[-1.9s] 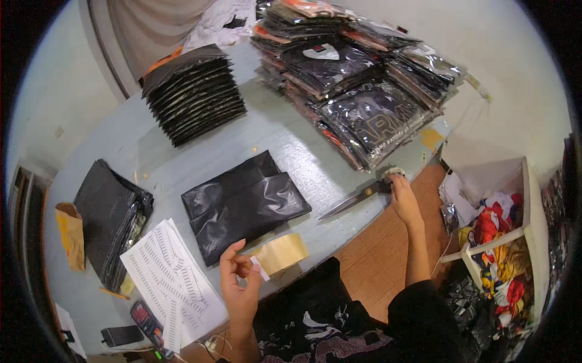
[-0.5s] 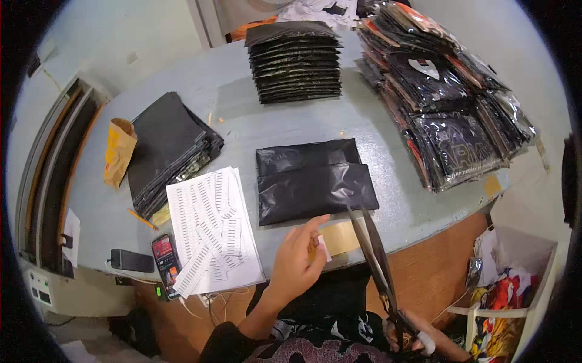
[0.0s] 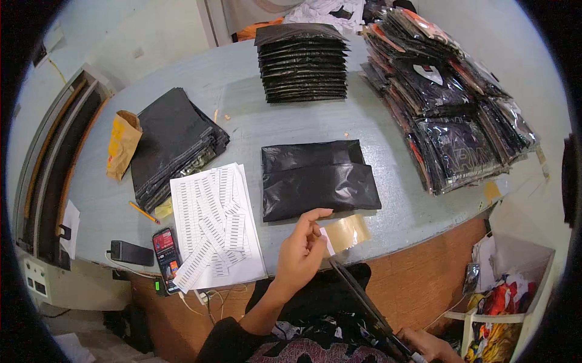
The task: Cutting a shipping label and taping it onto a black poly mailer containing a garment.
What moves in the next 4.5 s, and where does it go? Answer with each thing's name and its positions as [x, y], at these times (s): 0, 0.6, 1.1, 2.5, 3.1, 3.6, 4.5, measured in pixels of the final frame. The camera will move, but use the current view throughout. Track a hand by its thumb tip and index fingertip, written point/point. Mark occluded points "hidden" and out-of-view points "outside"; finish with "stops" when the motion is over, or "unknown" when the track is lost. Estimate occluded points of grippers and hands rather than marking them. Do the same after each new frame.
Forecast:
large black scissors: [375, 316] [368, 301] [363, 293] [357, 301] [360, 277] [411, 223] [418, 186]
roll of clear packing tape: [345, 233] [345, 231] [344, 234] [341, 236] [334, 238] [349, 238] [422, 213]
small white shipping label: [326, 241] [327, 239] [326, 239] [316, 240] [307, 222] [319, 219] [401, 210]
left hand: [322, 239]/[327, 213] [322, 236]/[320, 214] [322, 237]/[319, 214] [312, 236]/[310, 214] [302, 222]/[300, 205] [314, 219]/[336, 213] [397, 210]/[404, 199]
right hand: outside/[394, 334] [391, 353]/[379, 338] [373, 352]/[379, 331] [368, 348]/[370, 333] [364, 326]/[373, 304] [402, 267]/[415, 256] [413, 246]/[423, 232]

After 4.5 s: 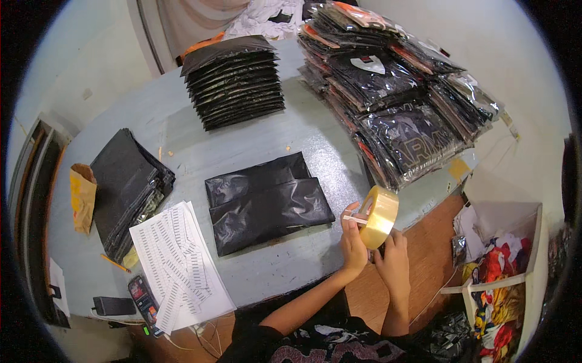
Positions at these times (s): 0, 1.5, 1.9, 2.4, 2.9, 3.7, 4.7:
large black scissors: [371, 187] [384, 256] stops
small white shipping label: [356, 219] [305, 196] [293, 152] [272, 138] [271, 118] [261, 171] [263, 192]
left hand: [350, 220]/[357, 205] [231, 217]/[224, 204] [224, 225]/[207, 211] [220, 224]/[203, 210] [261, 199]/[255, 194] [261, 193]/[257, 192] [271, 217]/[265, 197]
right hand: [378, 249]/[386, 232] [316, 205]/[310, 199] [302, 158]/[299, 158] [279, 142]/[276, 144] [280, 121]/[276, 124] [270, 165]/[268, 170] [269, 190]/[273, 184]

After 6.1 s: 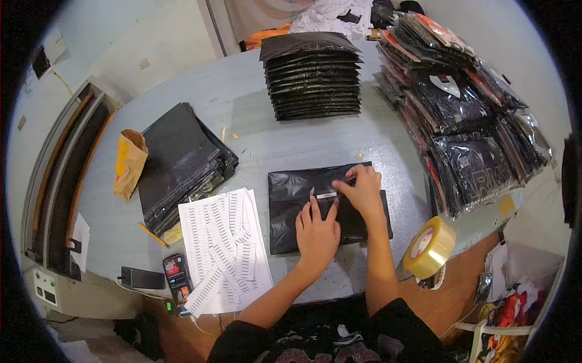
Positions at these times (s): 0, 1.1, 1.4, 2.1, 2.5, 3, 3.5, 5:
left hand: [332, 220]/[333, 202] [324, 199]/[323, 194] [313, 202]/[311, 197] [299, 200]/[282, 186] [297, 201]/[279, 186] [297, 200]/[279, 186] [290, 197]/[270, 185] [282, 196]/[265, 188]
right hand: [340, 183]/[353, 177] [333, 195]/[333, 188] [345, 193]/[345, 188] [327, 185]/[347, 162] [336, 187]/[360, 158] [320, 191]/[341, 159] [336, 190]/[363, 156] [328, 197]/[356, 159]

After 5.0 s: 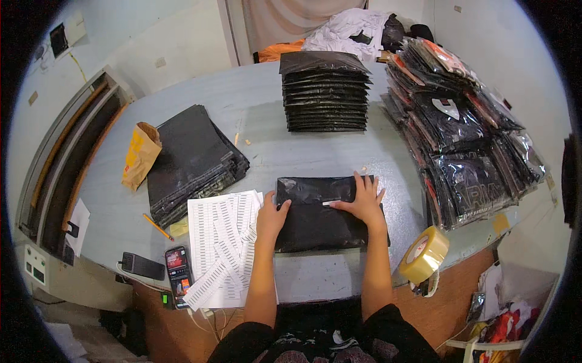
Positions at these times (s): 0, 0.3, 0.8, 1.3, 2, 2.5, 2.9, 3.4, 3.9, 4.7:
black poly mailer with garment inside: [328, 214] [328, 214] [330, 214] [329, 212] [343, 192] [333, 208] [331, 210] [341, 207] [343, 202] [338, 213]
left hand: [289, 202]/[272, 193] [288, 204]/[271, 194] [291, 213]/[278, 195] [292, 205]/[293, 194] [263, 183]/[272, 181] [279, 206]/[268, 207] [288, 204]/[283, 207] [300, 192]/[295, 198] [325, 182]/[317, 190] [292, 211]/[282, 200]
right hand: [332, 205]/[359, 172] [337, 193]/[359, 172] [308, 239]/[317, 204] [332, 250]/[334, 216] [379, 198]/[367, 190] [351, 220]/[338, 212] [350, 226]/[334, 220] [355, 232]/[333, 228] [379, 233]/[361, 220] [391, 228]/[401, 215]

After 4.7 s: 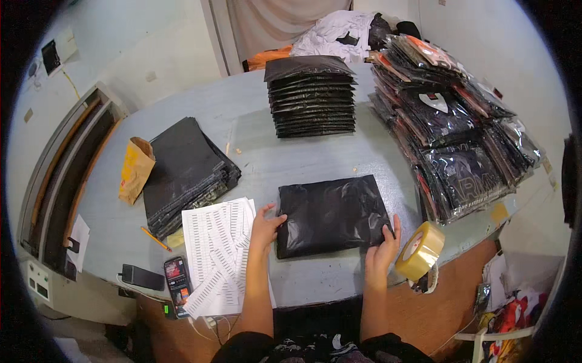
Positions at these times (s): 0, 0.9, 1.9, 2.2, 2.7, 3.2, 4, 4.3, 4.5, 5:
left hand: [285, 217]/[275, 206] [272, 185]/[271, 199] [319, 192]/[311, 180] [319, 194]/[308, 180] [314, 194]/[299, 180] [311, 193]/[292, 179] [311, 194]/[289, 181] [306, 194]/[281, 182] [304, 194]/[278, 185] [287, 194]/[261, 182]
right hand: [385, 227]/[395, 214] [375, 222]/[378, 214] [326, 189]/[330, 182] [330, 192]/[339, 178] [334, 192]/[345, 177] unknown

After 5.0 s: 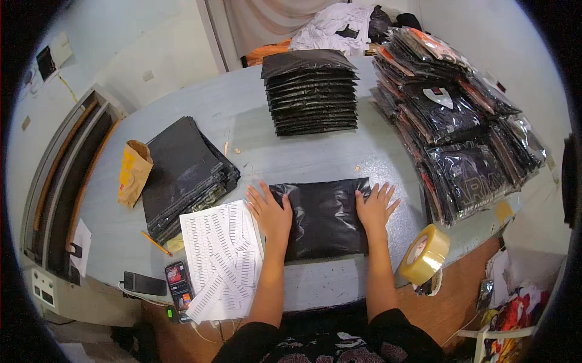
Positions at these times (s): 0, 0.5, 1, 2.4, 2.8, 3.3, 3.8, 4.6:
left hand: [288, 195]/[261, 183] [291, 198]/[317, 184] [282, 204]/[304, 188] [279, 225]/[297, 207] [263, 235]/[268, 218] [307, 240]/[317, 249] [300, 213]/[321, 204] [289, 190]/[306, 179]
right hand: [357, 193]/[379, 184] [358, 188]/[333, 182] [368, 193]/[340, 184] [369, 217]/[352, 206] [377, 224]/[370, 213] [359, 247]/[357, 247] [354, 212]/[342, 204] [358, 183]/[338, 176]

